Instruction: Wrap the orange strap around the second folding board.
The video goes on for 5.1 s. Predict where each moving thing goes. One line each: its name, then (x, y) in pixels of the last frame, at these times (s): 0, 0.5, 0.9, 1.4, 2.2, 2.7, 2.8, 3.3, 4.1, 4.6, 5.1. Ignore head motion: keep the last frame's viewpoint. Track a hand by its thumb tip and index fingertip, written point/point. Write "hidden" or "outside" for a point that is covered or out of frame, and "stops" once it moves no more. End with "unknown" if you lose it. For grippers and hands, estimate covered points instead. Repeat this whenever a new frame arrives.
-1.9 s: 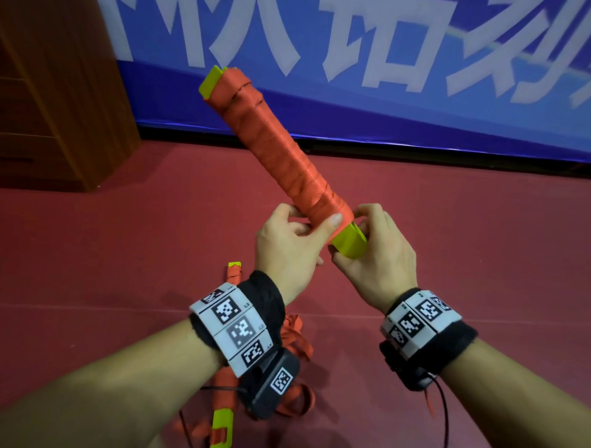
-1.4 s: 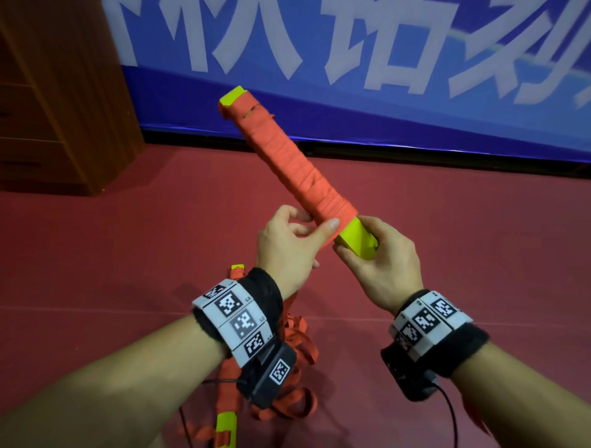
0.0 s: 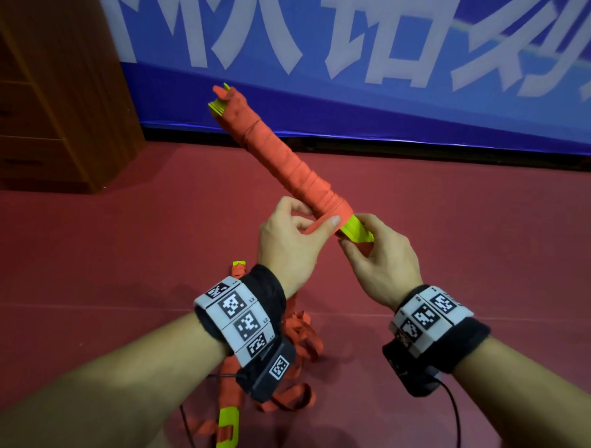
yellow-green folding board: (330, 207) (342, 206) (339, 208) (332, 220) (333, 215) (341, 213) (340, 212) (337, 212) (336, 212) (345, 214) (347, 220)
long orange strap: (284, 162) (303, 142) (297, 145) (289, 163) (288, 165) (295, 156) (295, 151) (299, 146) (291, 148) (305, 141) (313, 143)
left hand: (337, 215)/(312, 216) (332, 208)/(319, 204) (331, 210)/(322, 206) (335, 216)/(325, 221) (330, 216)/(320, 222) (332, 208)/(321, 212) (331, 208)/(321, 211) (329, 208)/(306, 208) (338, 214)/(311, 214) (334, 210)/(316, 211) (331, 211)/(323, 203)
right hand: (342, 240)/(347, 220) (343, 231)/(341, 223) (341, 237)/(337, 228) (320, 266)/(340, 244) (331, 240)/(348, 224) (344, 232)/(347, 218) (343, 231)/(344, 219) (344, 226)/(332, 228) (337, 237)/(346, 231) (342, 228)/(346, 229) (346, 231)/(340, 237)

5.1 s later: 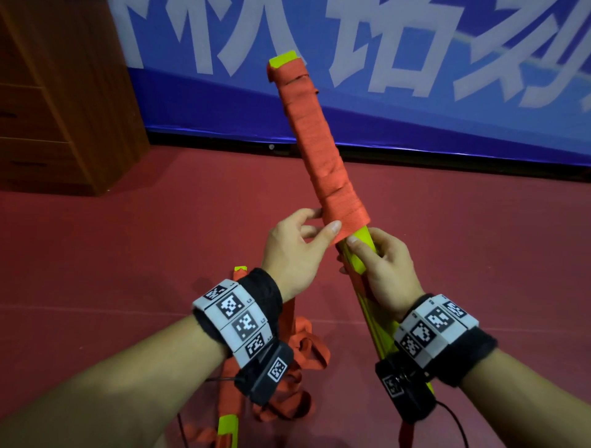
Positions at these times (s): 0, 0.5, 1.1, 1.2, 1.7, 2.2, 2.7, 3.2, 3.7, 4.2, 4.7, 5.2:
long orange strap: (319, 152) (309, 157) (302, 157) (299, 163) (315, 160) (321, 152) (318, 157) (304, 158) (303, 163) (310, 157) (321, 156) (329, 149)
left hand: (336, 219)/(329, 211) (339, 226)/(323, 223) (346, 228)/(318, 228) (345, 230)/(318, 229) (337, 230)/(327, 220) (336, 226)/(332, 207) (338, 220)/(319, 212) (341, 225)/(325, 216) (359, 230)/(324, 232) (353, 229)/(335, 221) (344, 229)/(331, 217) (338, 224)/(328, 212)
right hand: (350, 239)/(344, 245) (332, 261)/(356, 233) (333, 262)/(353, 209) (333, 262)/(356, 204) (339, 254)/(356, 205) (347, 244)/(355, 212) (353, 238)/(352, 214) (353, 245)/(345, 232) (336, 266)/(352, 229) (340, 246)/(361, 228) (341, 239)/(348, 224) (351, 235)/(347, 222)

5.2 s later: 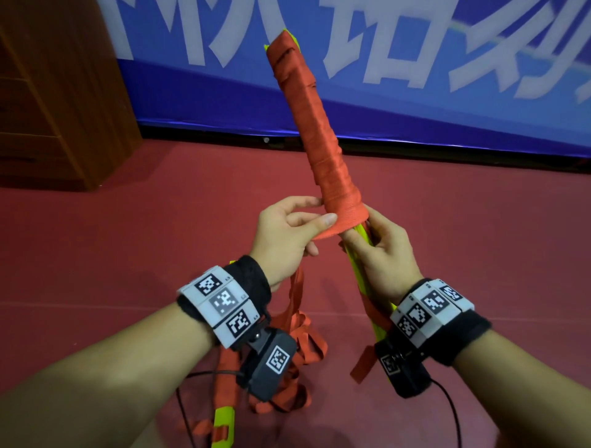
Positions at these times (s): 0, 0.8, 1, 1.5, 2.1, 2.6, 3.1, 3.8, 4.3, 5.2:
yellow-green folding board: (350, 217) (342, 222) (342, 220) (341, 215) (338, 216) (338, 222) (332, 219) (333, 213) (333, 212) (330, 218)
long orange strap: (319, 139) (305, 149) (303, 146) (297, 148) (301, 139) (296, 149) (289, 149) (288, 145) (293, 140) (300, 142)
left hand: (329, 216)/(319, 204) (332, 223)/(325, 210) (334, 223)/(320, 208) (331, 217)/(314, 205) (327, 218)/(317, 203) (328, 224)/(313, 209) (337, 217)/(309, 214) (322, 211)/(304, 202) (318, 212)/(302, 199) (340, 221)/(303, 214)
right hand: (343, 226)/(338, 214) (331, 256)/(348, 209) (331, 248)/(356, 220) (335, 232)/(345, 217) (336, 232)/(338, 223) (320, 262)/(335, 225) (325, 258)/(353, 220) (328, 244)/(345, 210) (330, 239)/(334, 215) (319, 260)/(327, 233)

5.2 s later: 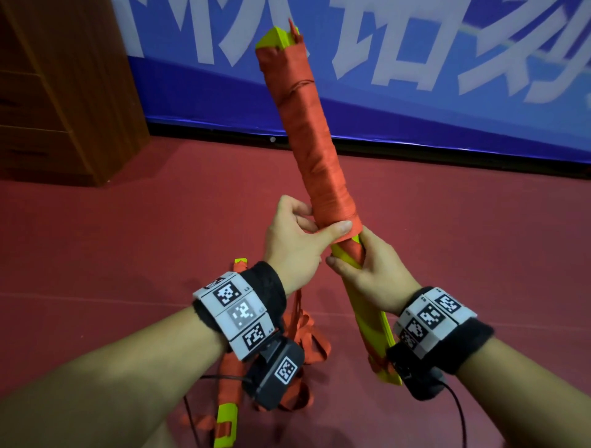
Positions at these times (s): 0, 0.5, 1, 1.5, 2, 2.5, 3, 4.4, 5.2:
yellow-green folding board: (340, 218) (337, 226) (346, 233) (344, 231) (339, 223) (339, 212) (353, 208) (336, 205) (347, 199)
long orange strap: (312, 141) (301, 158) (315, 164) (313, 155) (301, 149) (283, 141) (308, 129) (278, 135) (305, 135)
left hand: (350, 221)/(313, 213) (338, 221)/(310, 220) (337, 220)/(317, 211) (335, 214)/(315, 207) (347, 222)/(321, 209) (344, 221)/(313, 203) (339, 212)/(318, 195) (339, 211)/(311, 207) (330, 207)/(319, 192)
right hand: (328, 260)/(335, 233) (331, 269)/(343, 217) (336, 257)/(343, 221) (333, 253)/(340, 220) (324, 263)/(340, 223) (339, 240)/(349, 211) (354, 225)/(356, 209) (335, 244)/(355, 210) (354, 227)/(359, 205)

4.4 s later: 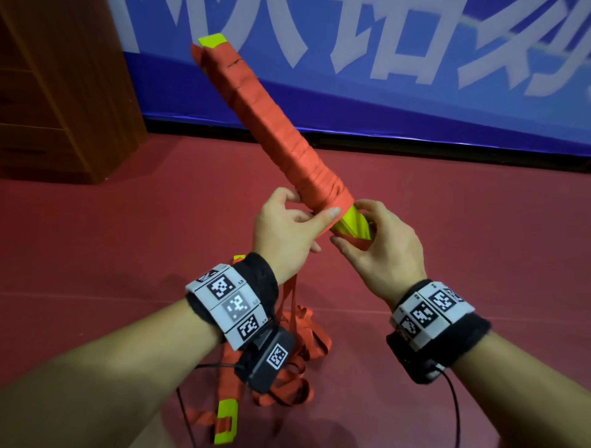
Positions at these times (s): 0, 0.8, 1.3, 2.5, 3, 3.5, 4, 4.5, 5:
yellow-green folding board: (334, 200) (345, 194) (339, 194) (331, 202) (338, 196) (344, 196) (332, 203) (344, 195) (345, 199)
long orange strap: (274, 129) (302, 129) (298, 126) (280, 131) (288, 132) (300, 122) (283, 128) (288, 121) (297, 124)
left hand: (337, 206)/(308, 202) (328, 202)/(316, 187) (324, 195)/(307, 197) (336, 202)/(318, 207) (331, 208)/(324, 206) (329, 205)/(323, 196) (326, 209)/(323, 208) (339, 214)/(325, 203) (339, 208)/(331, 205)
right hand: (333, 239)/(353, 205) (352, 222)/(357, 200) (349, 217)/(348, 203) (334, 250)/(360, 205) (336, 235)/(357, 208) (341, 226)/(355, 203) (326, 249)/(346, 211) (347, 227)/(355, 205) (348, 221)/(347, 214)

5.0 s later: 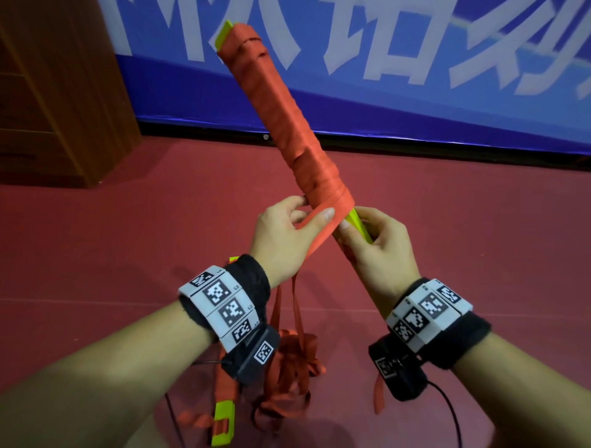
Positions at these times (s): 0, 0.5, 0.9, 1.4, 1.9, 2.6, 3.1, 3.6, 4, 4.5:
long orange strap: (287, 126) (278, 128) (272, 131) (284, 136) (278, 125) (285, 140) (298, 126) (279, 132) (280, 130) (304, 128)
left hand: (331, 208)/(323, 205) (325, 209)/(315, 212) (330, 207)/(308, 212) (332, 216)/(320, 209) (330, 200)/(324, 220) (328, 199)/(328, 221) (325, 203)/(328, 214) (335, 216)/(329, 212) (336, 208)/(328, 226) (322, 209)/(326, 217)
right hand: (340, 220)/(339, 213) (334, 225)/(334, 215) (328, 247)/(351, 207) (336, 228)/(357, 207) (330, 226)/(341, 210) (334, 227)/(351, 209) (336, 220)/(339, 214) (327, 244)/(343, 215) (344, 222)/(354, 213) (342, 223)/(340, 227)

